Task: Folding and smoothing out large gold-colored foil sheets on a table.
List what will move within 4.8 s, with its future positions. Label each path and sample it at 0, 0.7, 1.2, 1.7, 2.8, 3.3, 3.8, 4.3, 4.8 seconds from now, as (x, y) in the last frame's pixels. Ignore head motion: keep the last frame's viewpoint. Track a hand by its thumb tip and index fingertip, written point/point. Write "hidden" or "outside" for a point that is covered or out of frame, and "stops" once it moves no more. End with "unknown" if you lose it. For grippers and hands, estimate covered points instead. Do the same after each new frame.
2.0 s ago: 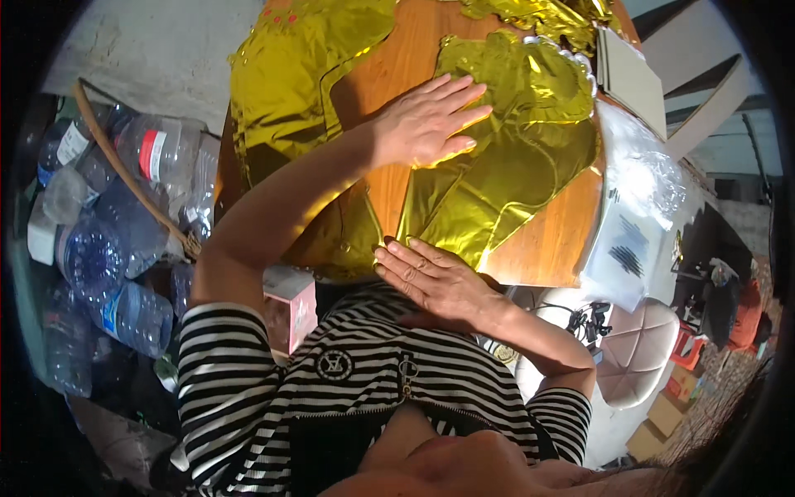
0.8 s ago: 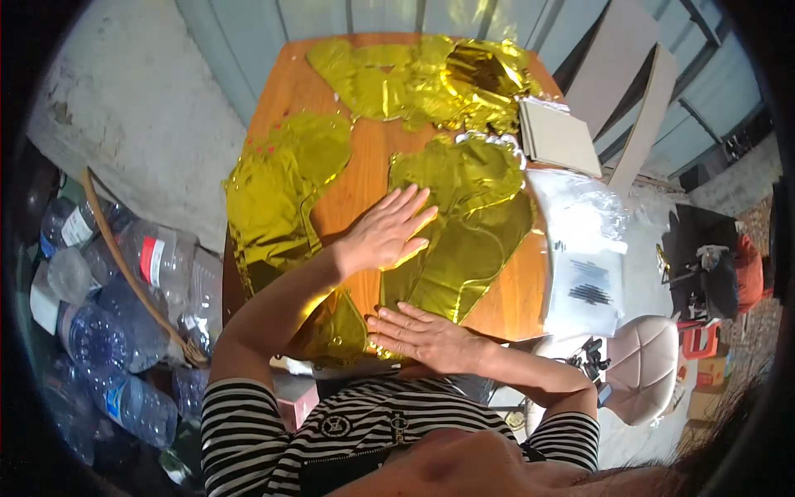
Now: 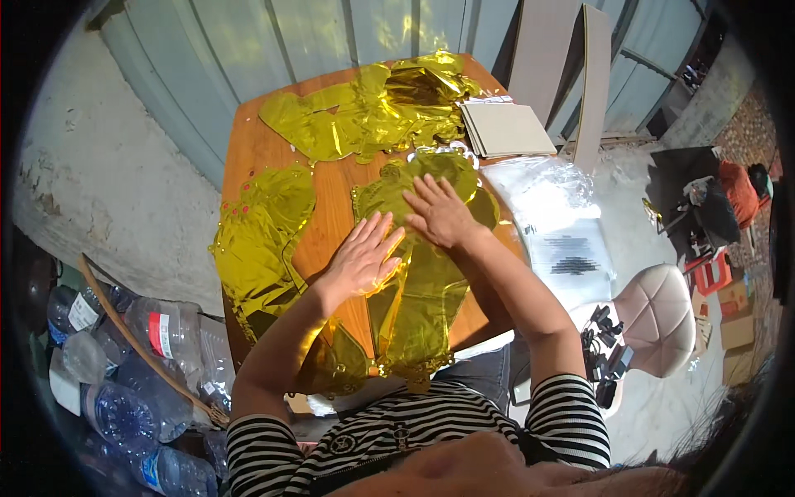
gold foil sheet: (420, 258) (419, 261) (419, 264) (408, 275) (413, 262) (413, 260) (408, 268) stops
left hand: (394, 260)/(397, 227) (394, 254)/(399, 223) (395, 256)/(399, 225) (394, 259)/(396, 231) (397, 259)/(386, 243) (399, 258)/(395, 233) (401, 258)/(408, 233) (392, 260)/(398, 242) (387, 264)/(391, 247)
right hand: (408, 219)/(407, 191) (472, 198)/(488, 177) (469, 190)/(475, 195) (386, 186)/(394, 191) (461, 168)/(479, 165) (460, 157)/(473, 170) (373, 172)/(376, 169) (433, 255)/(434, 223) (469, 286)/(472, 251)

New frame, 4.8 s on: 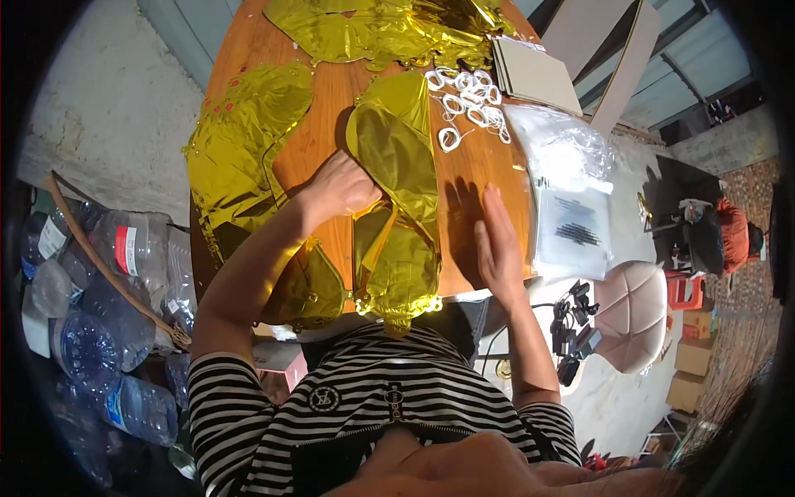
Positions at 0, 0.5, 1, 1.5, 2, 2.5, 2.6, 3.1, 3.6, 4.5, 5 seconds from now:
gold foil sheet: (400, 199) (395, 201) (390, 199) (393, 201) (394, 202) (388, 206) (388, 195) (386, 191) (387, 188) stops
left hand: (381, 185)/(389, 167) (379, 185)/(385, 169) (378, 185)/(381, 168) (380, 173)/(383, 160) (382, 262)/(387, 225) (416, 169)/(425, 135) (381, 123)/(373, 92) (361, 125)/(357, 113) (395, 146)/(400, 115) (367, 109)/(341, 120) (397, 94)/(387, 88)
right hand: (472, 227)/(481, 189) (417, 239)/(423, 194) (400, 181)/(414, 139) (397, 182)/(418, 134) (392, 186)/(403, 140) (389, 193)/(402, 146) stops

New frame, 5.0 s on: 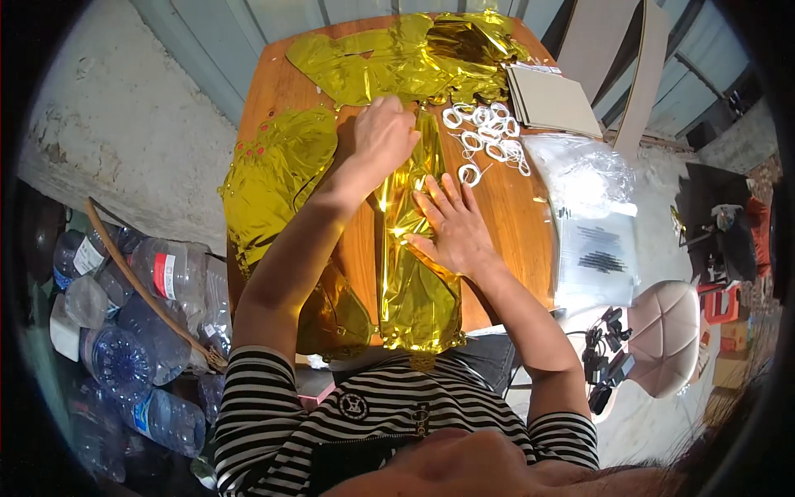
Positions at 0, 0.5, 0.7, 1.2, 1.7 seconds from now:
left hand: (415, 136)/(405, 130) (422, 119)/(407, 127) (420, 105)/(418, 110) (399, 160)/(396, 148) (403, 154)/(401, 136)

